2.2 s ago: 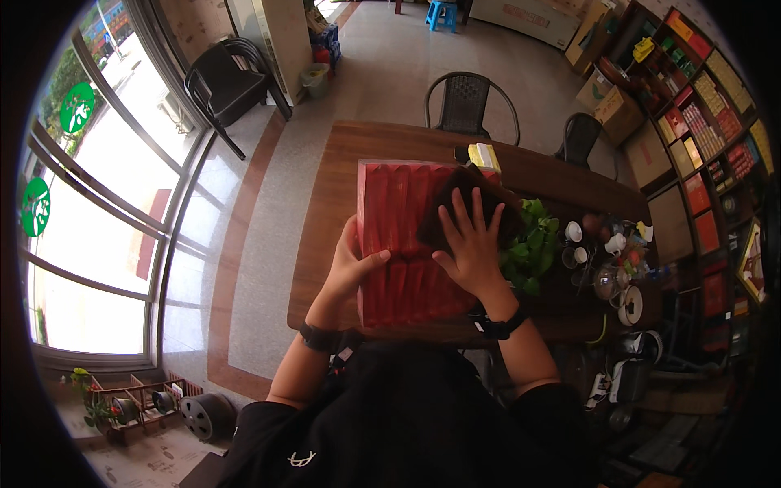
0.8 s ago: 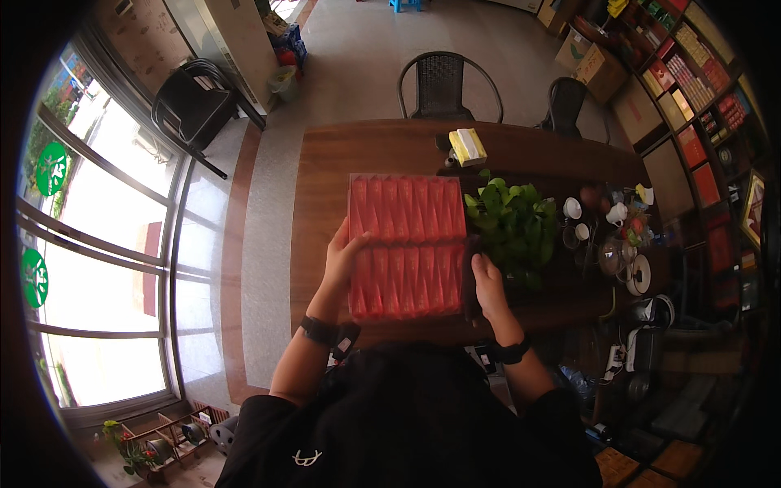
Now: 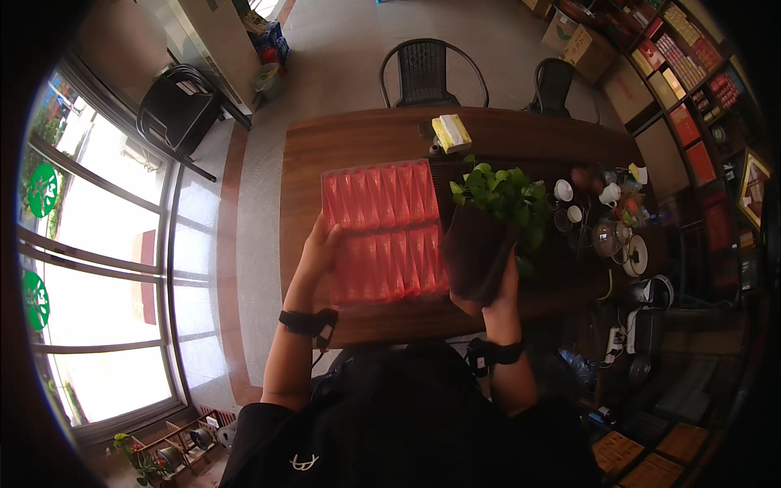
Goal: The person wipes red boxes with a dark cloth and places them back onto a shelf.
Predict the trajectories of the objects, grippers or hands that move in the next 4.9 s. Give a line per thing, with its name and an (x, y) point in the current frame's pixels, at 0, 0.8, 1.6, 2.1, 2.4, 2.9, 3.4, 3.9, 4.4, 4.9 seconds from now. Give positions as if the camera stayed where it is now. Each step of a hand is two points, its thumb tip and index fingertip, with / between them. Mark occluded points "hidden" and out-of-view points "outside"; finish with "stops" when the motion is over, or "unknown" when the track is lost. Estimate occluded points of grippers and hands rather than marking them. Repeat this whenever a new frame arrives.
dark brown cloth: (476, 253) (514, 396) outside outside outside outside outside outside outside outside
clear box of red packets: (384, 232) (378, 172) stops
left hand: (336, 225)/(332, 209) (497, 350)/(519, 343) outside outside outside outside outside outside outside outside
right hand: (519, 242)/(488, 228) (525, 411)/(531, 382) outside outside outside outside outside outside outside outside

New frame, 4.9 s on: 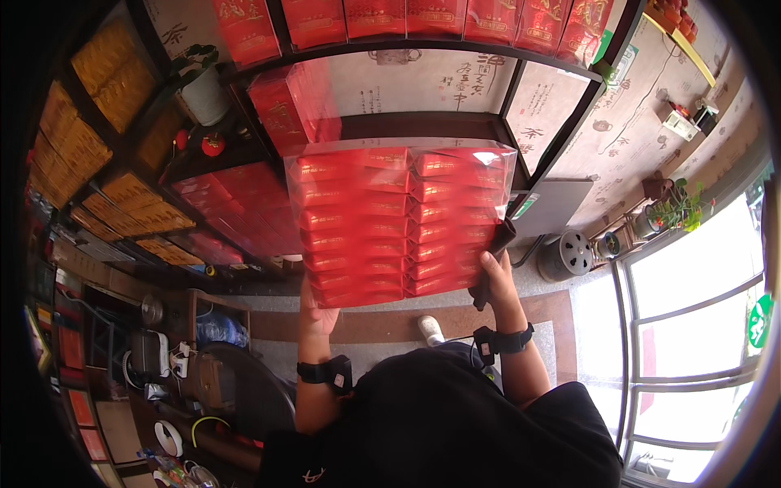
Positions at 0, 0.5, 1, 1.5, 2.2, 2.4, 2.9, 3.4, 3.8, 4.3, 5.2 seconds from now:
dark brown cloth: (495, 254) (446, 257) (360, 262) (319, 377) (327, 418) outside outside outside outside outside outside
clear box of red packets: (400, 222) (323, 271) (306, 358) (318, 408) (373, 463) outside outside outside outside outside outside
left hand: (318, 314)/(318, 255) (313, 338)/(301, 300) (323, 403)/(305, 389) (349, 429)/(312, 439) (422, 460)/(397, 485) (422, 487)/outside outside outside outside outside outside
right hand: (484, 252)/(476, 234) (454, 266)/(418, 249) (355, 306)/(343, 279) (339, 415)/(289, 403) (354, 458)/(305, 437) outside outside outside outside outside outside

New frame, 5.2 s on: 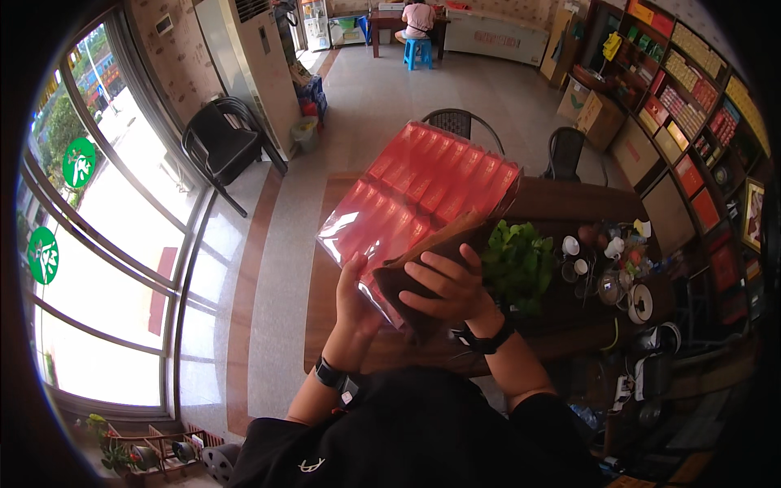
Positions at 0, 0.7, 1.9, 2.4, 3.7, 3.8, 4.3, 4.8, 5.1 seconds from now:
dark brown cloth: (430, 271) (471, 256) (346, 239) (495, 203) (404, 270) (405, 270) (387, 287) (363, 273) (352, 264)
clear box of red packets: (417, 213) (424, 239) (430, 211) (409, 249) (371, 263) (368, 264) (355, 263) (369, 278) (367, 275)
left hand: (356, 254)/(382, 241) (367, 266)/(384, 253) (365, 305)/(340, 253) (371, 304)/(354, 256) (299, 280)/(304, 253) (307, 262)/(307, 236) (353, 276)/(355, 248) (303, 268)/(295, 258) (305, 270)/(310, 256)
right hand: (413, 307)/(402, 291) (442, 291)/(444, 265) (296, 287)/(275, 233) (491, 202)/(503, 184) (453, 237)/(479, 219) (426, 253)/(457, 228) (399, 266)/(398, 246) (338, 289)/(341, 255) (332, 277)/(331, 245)

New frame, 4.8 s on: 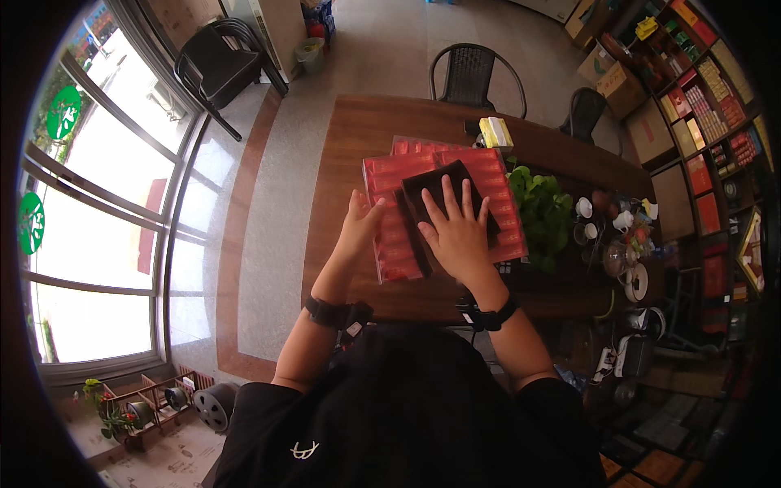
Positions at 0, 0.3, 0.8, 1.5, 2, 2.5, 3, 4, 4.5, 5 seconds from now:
dark brown cloth: (447, 210) (430, 199) (415, 225) (468, 169) (372, 207) (428, 236) (421, 206) (525, 230) (569, 255) (561, 254)
clear box of red packets: (442, 213) (440, 211) (439, 205) (428, 212) (432, 210) (435, 211) (440, 207) (448, 206) (497, 211) (473, 214)
left hand: (371, 200)/(356, 188) (378, 202)/(374, 187) (371, 203)/(365, 188) (372, 202)/(365, 185) (306, 210)/(347, 192) (350, 199)/(361, 193) (362, 195)/(372, 185) (401, 207)/(382, 185) (459, 244)/(443, 215) (430, 167)/(446, 141)
right hand: (421, 225)/(427, 191) (412, 211)/(411, 179) (387, 248)/(391, 212) (444, 174)/(457, 148) (349, 236)/(345, 210) (414, 266)/(410, 234) (399, 226)/(398, 194) (524, 225)/(527, 207) (579, 247)/(569, 236) (576, 250)/(558, 242)

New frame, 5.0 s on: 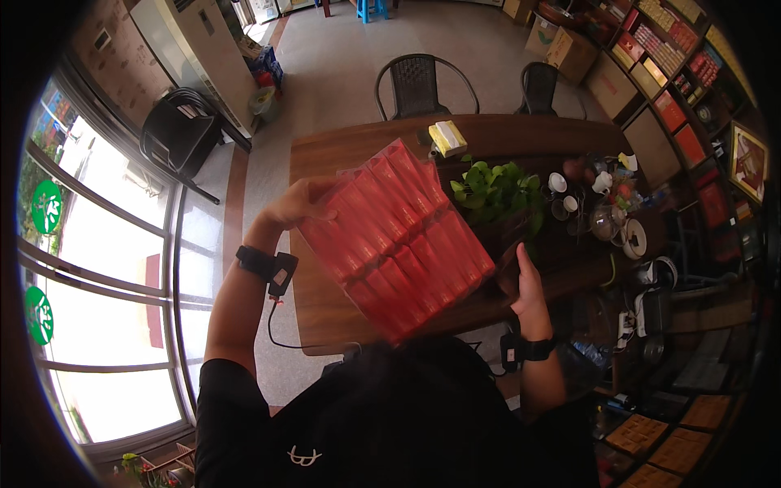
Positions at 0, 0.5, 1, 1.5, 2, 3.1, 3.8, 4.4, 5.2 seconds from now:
dark brown cloth: (506, 254) (483, 260) (374, 215) (347, 172) (436, 174) (377, 252) (394, 264) (404, 176) (418, 269)
clear box of red packets: (397, 242) (382, 222) (354, 213) (371, 236) (386, 228) (373, 239) (362, 234) (389, 231) (390, 231)
left hand: (336, 215)/(354, 183) (370, 173)/(378, 152) (344, 232)/(324, 209) (344, 232)/(335, 218) (347, 231)/(339, 216) (332, 233)/(332, 221) (339, 238)/(325, 223) (359, 240)/(340, 215) (349, 240)/(329, 216)
right hand: (521, 246)/(502, 243) (500, 252)/(495, 244) (383, 251)/(373, 222) (357, 180)/(353, 160) (436, 187)/(447, 168) (361, 287)/(368, 254) (395, 310)/(385, 271) (401, 213)/(396, 183) (419, 300)/(407, 277)

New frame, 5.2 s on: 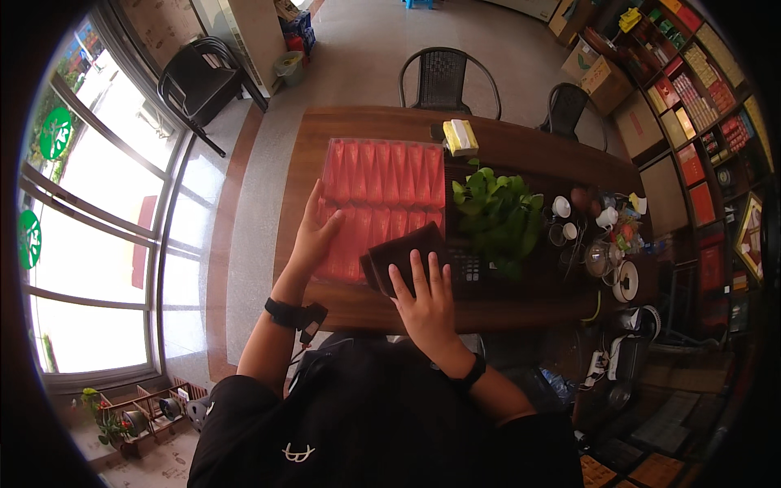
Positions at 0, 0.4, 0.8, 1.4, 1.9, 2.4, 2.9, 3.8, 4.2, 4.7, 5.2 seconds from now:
dark brown cloth: (406, 260) (356, 244) (372, 251) (388, 255) (403, 275) (492, 436) outside outside outside (562, 447) (625, 332)
clear box of red packets: (382, 210) (346, 174) (360, 192) (372, 192) (424, 180) stops
clear box of red packets: hidden hidden hidden hidden outside outside hidden outside outside (561, 419) (502, 282)
left hand: (339, 211)/(323, 181) (326, 194)/(330, 179) (351, 233)/(370, 244) (351, 241)/(367, 243) (349, 248)/(362, 258) (466, 326)/(464, 328) outside outside (511, 487)/(545, 468) (494, 417)/(550, 378) (429, 351)/(433, 265)
right hand: (399, 294)/(392, 266) (345, 271)/(334, 246) (366, 281)/(359, 258) (378, 282)/(373, 260) (410, 289)/(424, 282) (496, 451)/(506, 439) outside outside outside (510, 430)/(559, 431) (589, 354)/(622, 325)

